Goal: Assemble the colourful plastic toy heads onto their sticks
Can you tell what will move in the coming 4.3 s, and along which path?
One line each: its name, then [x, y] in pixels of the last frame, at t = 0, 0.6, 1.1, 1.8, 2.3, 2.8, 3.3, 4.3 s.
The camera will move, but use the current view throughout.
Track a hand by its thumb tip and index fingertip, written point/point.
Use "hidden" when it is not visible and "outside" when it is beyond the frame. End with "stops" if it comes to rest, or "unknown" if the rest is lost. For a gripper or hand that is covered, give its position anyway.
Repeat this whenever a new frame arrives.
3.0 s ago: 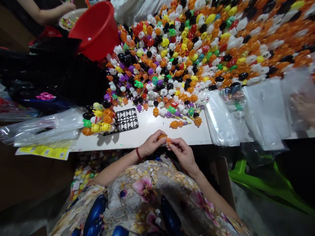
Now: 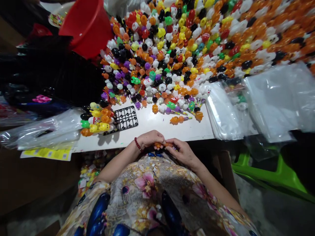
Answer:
orange toy head on a stick: [158, 146] [164, 135] [166, 135] [165, 137] [164, 137] [165, 130] hidden hidden
orange pumpkin toy head: [155, 109] [155, 109] [155, 109] [155, 109] [155, 109] [155, 109] [155, 108] [138, 106]
left hand: [166, 144]/[164, 145] [166, 131]/[165, 132] [169, 131]/[167, 134] [166, 130]/[165, 136] [165, 128]/[164, 135] [162, 123]/[165, 127] [158, 112]/[157, 105] [145, 103]/[143, 102]
right hand: [166, 147]/[163, 145] [168, 139]/[167, 140] [170, 138]/[169, 140] [168, 140]/[168, 141] [166, 139]/[168, 139] [170, 130]/[171, 130] [170, 113]/[167, 114] [148, 102]/[147, 101]

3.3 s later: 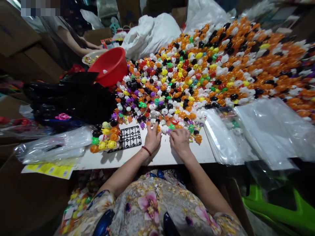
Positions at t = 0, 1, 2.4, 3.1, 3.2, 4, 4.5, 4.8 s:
orange pumpkin toy head: [157, 129] [143, 126] [151, 132] hidden hidden hidden hidden hidden
left hand: [160, 132]/[159, 126] [149, 125]/[147, 122] [153, 126]/[152, 135] [150, 130]/[152, 128] [151, 130]/[153, 128] [151, 124]/[150, 123] [146, 120]/[149, 124] [148, 121]/[149, 126]
right hand: [171, 135]/[168, 135] [151, 123]/[150, 122] [152, 132]/[157, 133] [158, 123]/[157, 122] [154, 123]/[155, 124] [153, 114]/[150, 106] [155, 131]/[153, 121] [157, 132]/[155, 125]

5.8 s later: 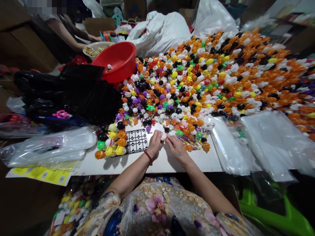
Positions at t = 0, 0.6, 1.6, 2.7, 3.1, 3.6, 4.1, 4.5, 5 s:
white ghost toy head: hidden hidden hidden [169, 148] [171, 151] [172, 152] [173, 157] [175, 140] [175, 141]
toy stick with black collar: hidden hidden [181, 154] [180, 152] [180, 154] [180, 155] [177, 159] [181, 141] hidden
right hand: [168, 139]/[163, 136] [165, 129]/[164, 128] [186, 154]/[181, 152] [184, 156]/[180, 150] [184, 157]/[179, 151] [183, 158]/[178, 154] [177, 159]/[173, 159] [192, 144]/[189, 139] [174, 124]/[171, 121]

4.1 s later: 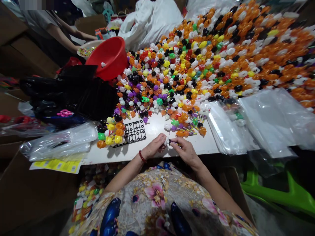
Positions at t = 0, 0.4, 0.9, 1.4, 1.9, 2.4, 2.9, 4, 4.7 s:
white ghost toy head: [167, 142] [169, 126] stops
toy stick with black collar: [171, 142] [175, 127] hidden hidden hidden hidden hidden hidden hidden
green toy head: hidden hidden hidden hidden hidden [163, 133] [166, 138] [167, 126] [176, 123]
toy stick with orange collar: hidden hidden hidden [184, 119] [176, 131] [171, 135] [172, 139] [174, 129] hidden
left hand: [168, 137]/[166, 142] [166, 129]/[167, 135] [163, 128]/[162, 130] [164, 111]/[164, 108] [160, 124]/[160, 123] [163, 125]/[164, 130] [165, 130]/[165, 137] [158, 125]/[161, 131] [157, 120]/[158, 120]
right hand: [170, 142]/[168, 143] [185, 128]/[183, 125] [169, 112]/[166, 110] [184, 121]/[182, 122] [176, 135]/[174, 129] [173, 139]/[169, 132] [173, 141]/[170, 138] [176, 129]/[176, 130] [163, 127]/[158, 119]

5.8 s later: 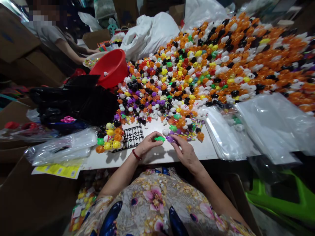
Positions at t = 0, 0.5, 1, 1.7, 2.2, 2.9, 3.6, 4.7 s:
green toy head: [159, 139] [165, 143] [165, 148] [165, 146] [172, 127] [170, 128] stops
toy stick with purple collar: [170, 139] [171, 144] [169, 149] [169, 148] [170, 142] [172, 133] stops
black toy head: hidden hidden hidden hidden hidden [164, 111] [166, 115] [166, 140]
toy stick with orange collar: hidden hidden hidden hidden hidden [177, 116] [179, 129] [171, 141]
left hand: [164, 142]/[162, 139] [167, 140]/[164, 144] [167, 139]/[163, 147] [167, 138]/[162, 145] [159, 132]/[158, 134] [167, 112]/[166, 110] [169, 119]/[165, 118] [167, 136]/[165, 142]
right hand: [172, 143]/[168, 135] [173, 146]/[167, 140] [168, 149]/[163, 145] [167, 146]/[165, 148] [176, 123]/[173, 121] [176, 118]/[177, 119] [183, 130]/[181, 129] [172, 141]/[170, 141]

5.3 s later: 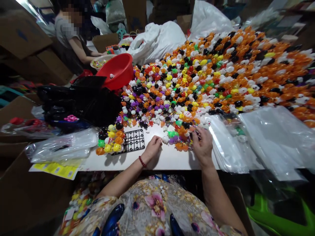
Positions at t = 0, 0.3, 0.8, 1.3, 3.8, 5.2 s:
toy stick with white collar: hidden hidden [170, 130] [171, 141] hidden hidden
left hand: [163, 137]/[161, 143] [160, 131]/[159, 133] [149, 107]/[148, 104] [160, 119]/[158, 119] [165, 123]/[164, 122] [162, 97]/[162, 93]
right hand: [190, 134]/[188, 129] [169, 126]/[166, 127] [170, 133]/[167, 131] [175, 140]/[172, 136] [172, 142]/[170, 137] [176, 152]/[170, 141]

